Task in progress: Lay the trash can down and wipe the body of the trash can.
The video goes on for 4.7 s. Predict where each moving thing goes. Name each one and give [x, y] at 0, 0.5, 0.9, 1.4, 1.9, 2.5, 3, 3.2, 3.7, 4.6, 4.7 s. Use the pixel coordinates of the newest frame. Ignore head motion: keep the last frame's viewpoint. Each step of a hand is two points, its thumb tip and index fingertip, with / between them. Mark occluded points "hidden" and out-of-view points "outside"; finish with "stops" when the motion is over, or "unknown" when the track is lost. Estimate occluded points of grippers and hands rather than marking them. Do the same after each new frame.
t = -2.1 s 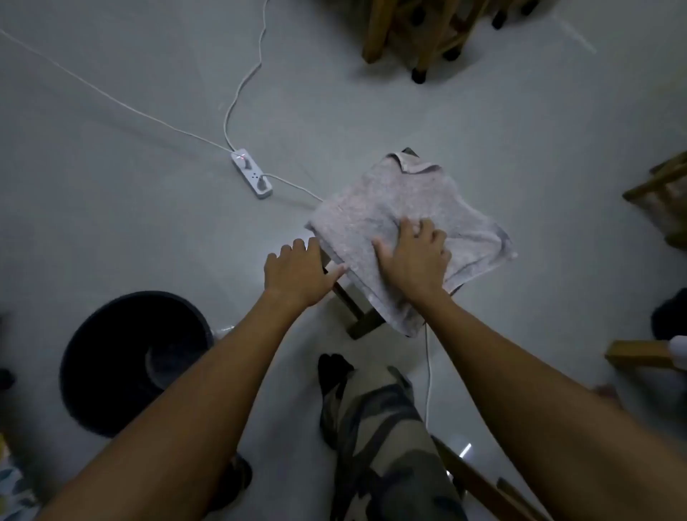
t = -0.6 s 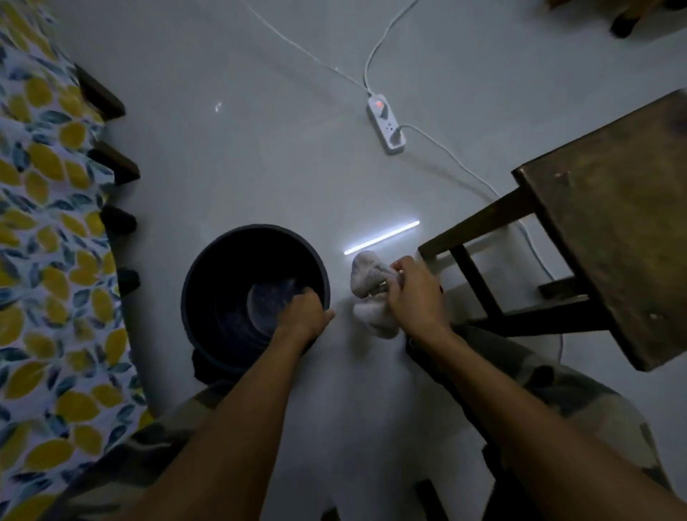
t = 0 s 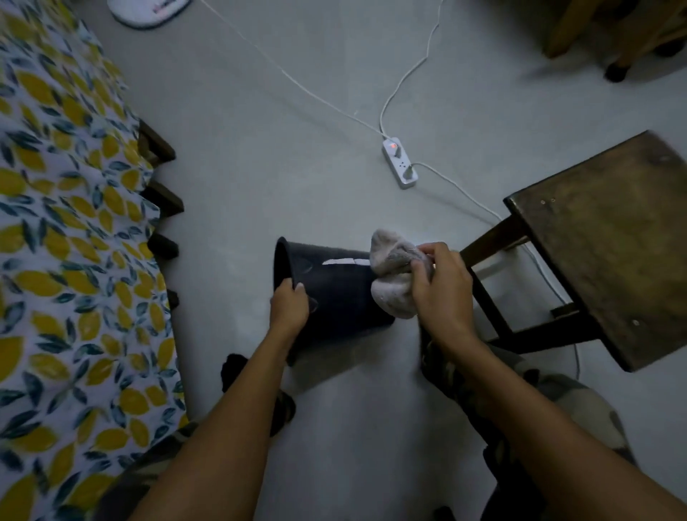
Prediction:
pale pink-grey towel: [394, 273] [396, 285] [352, 292] [345, 286] [373, 270] [338, 276] [401, 309] [347, 289] [387, 310] [353, 281] [369, 265]
black plastic trash can: [333, 295] [346, 302] [340, 310] [345, 309] [345, 311] [345, 311] [345, 308] [347, 311] [344, 307] [347, 312] [346, 315]
left hand: [298, 285]/[304, 287] [314, 308]/[319, 302] [332, 332]/[310, 262] [333, 343]/[313, 275] [335, 342]/[312, 275] [337, 346]/[315, 277] [339, 346]/[314, 278] [340, 349]/[315, 282] stops
right hand: [420, 259]/[419, 250] [412, 272]/[413, 263] [361, 289]/[361, 282] [324, 316]/[326, 293] [372, 276]/[378, 259] [337, 294]/[334, 274] [380, 335]/[392, 319] [331, 318]/[334, 296] [359, 340]/[369, 317] [332, 304]/[331, 279] [361, 275]/[360, 260]

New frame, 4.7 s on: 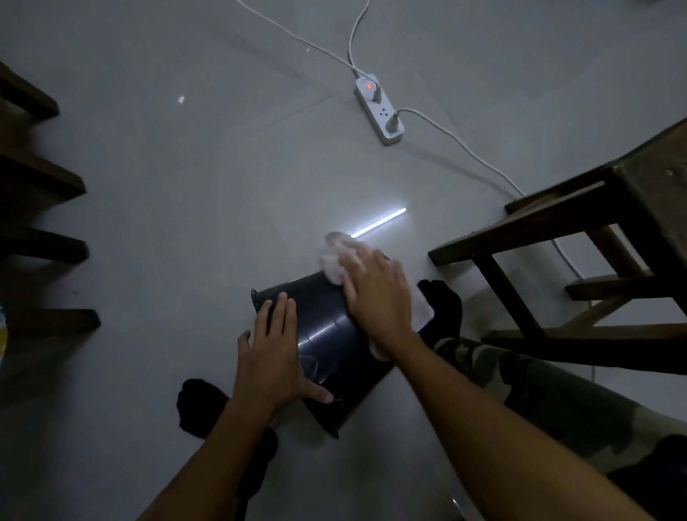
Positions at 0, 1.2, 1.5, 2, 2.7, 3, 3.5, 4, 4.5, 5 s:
pale pink-grey towel: [360, 263] [373, 294] [358, 287] [333, 296] [347, 293] [363, 292] [351, 278] [374, 289] [361, 275] [355, 290]
black plastic trash can: [335, 338] [306, 284] [315, 319] [314, 318] [318, 324] [315, 323] [316, 322] [314, 323] [320, 323] [320, 325]
left hand: [337, 396]/[288, 296] [299, 353]/[266, 280] [316, 359]/[257, 283] [320, 369]/[254, 289] [332, 387]/[261, 307] [328, 385]/[262, 304] [329, 381]/[262, 296] [330, 377]/[261, 294] [330, 375]/[262, 293] [336, 384]/[265, 305]
right hand: [349, 279]/[346, 257] [396, 261]/[387, 258] [344, 321]/[344, 297] [284, 285]/[288, 268] [288, 278]/[287, 267] [342, 262]/[336, 250] [294, 254]/[296, 250] [356, 335]/[361, 301] [291, 252]/[300, 252] [320, 309]/[317, 283]

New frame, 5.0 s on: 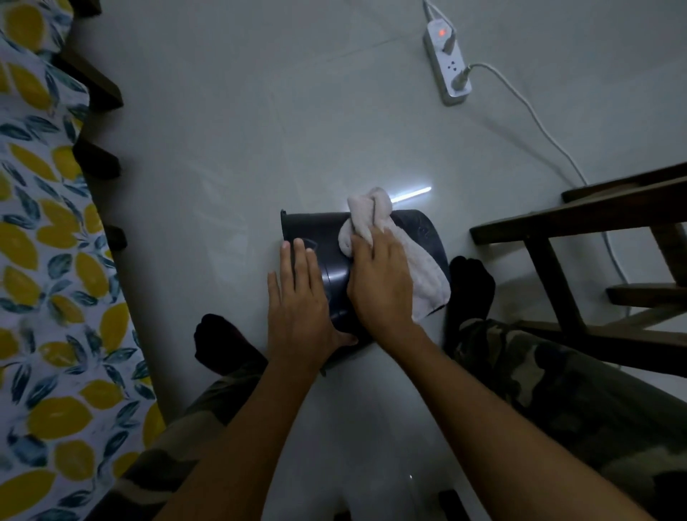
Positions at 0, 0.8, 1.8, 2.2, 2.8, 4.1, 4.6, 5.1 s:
pale pink-grey towel: [401, 249] [434, 271] [429, 270] [380, 286] [398, 307] [417, 275] [414, 291] [433, 303]
black plastic trash can: [360, 279] [370, 264] [367, 306] [362, 310] [364, 309] [346, 251] [352, 285] [369, 323]
left hand: [368, 340]/[307, 249] [352, 340]/[324, 243] [369, 338]/[309, 249] [364, 341]/[307, 259] [363, 346]/[309, 251] [342, 331]/[311, 297] [365, 287]/[310, 247] [367, 314]/[300, 262]
right hand: [361, 263]/[361, 236] [466, 208]/[461, 220] [462, 231]/[455, 234] [334, 312]/[334, 273] [372, 362]/[383, 320] [436, 232]/[442, 231] [423, 260]/[433, 246] [435, 266]/[439, 262]

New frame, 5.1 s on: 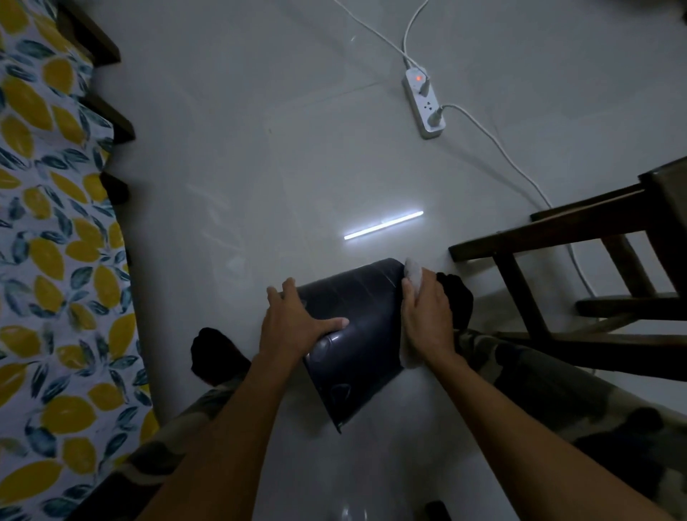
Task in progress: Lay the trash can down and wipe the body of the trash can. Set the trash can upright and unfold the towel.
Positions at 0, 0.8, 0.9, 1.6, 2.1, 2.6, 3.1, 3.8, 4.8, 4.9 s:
pale pink-grey towel: [409, 312] [435, 353] [422, 354] [376, 323] [391, 336] outside hidden hidden hidden hidden
black plastic trash can: [354, 333] [362, 352] [352, 340] [291, 263] [304, 260] stops
left hand: [350, 321]/[291, 276] [358, 349]/[286, 296] [352, 335]/[285, 279] [349, 324]/[344, 284] [378, 294]/[364, 306] unknown
right hand: [409, 278]/[414, 275] [445, 311]/[434, 319] [440, 315]/[429, 321] [393, 281]/[388, 280] [399, 307]/[383, 295] [665, 512]/[474, 437] unknown

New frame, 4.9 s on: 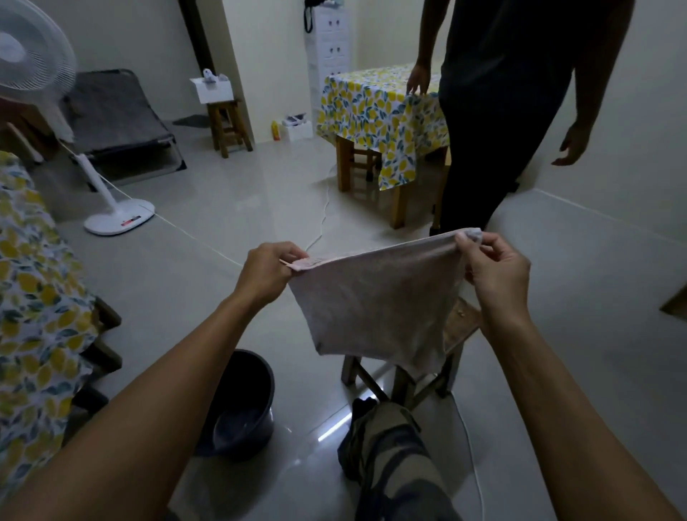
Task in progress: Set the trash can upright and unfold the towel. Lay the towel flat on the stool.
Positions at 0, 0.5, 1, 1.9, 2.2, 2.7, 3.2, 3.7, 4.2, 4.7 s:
pale pink-grey towel: [384, 301] [380, 302] [386, 314] [410, 319] stops
left hand: [299, 269]/[308, 262] [306, 234]/[317, 237] [343, 236]/[343, 248] [412, 297]/[410, 293] [416, 299]/[420, 282] [424, 292]/[418, 273] stops
right hand: [465, 233]/[463, 233] [474, 264]/[472, 280] [468, 283]/[468, 301] [418, 321]/[429, 309] stops

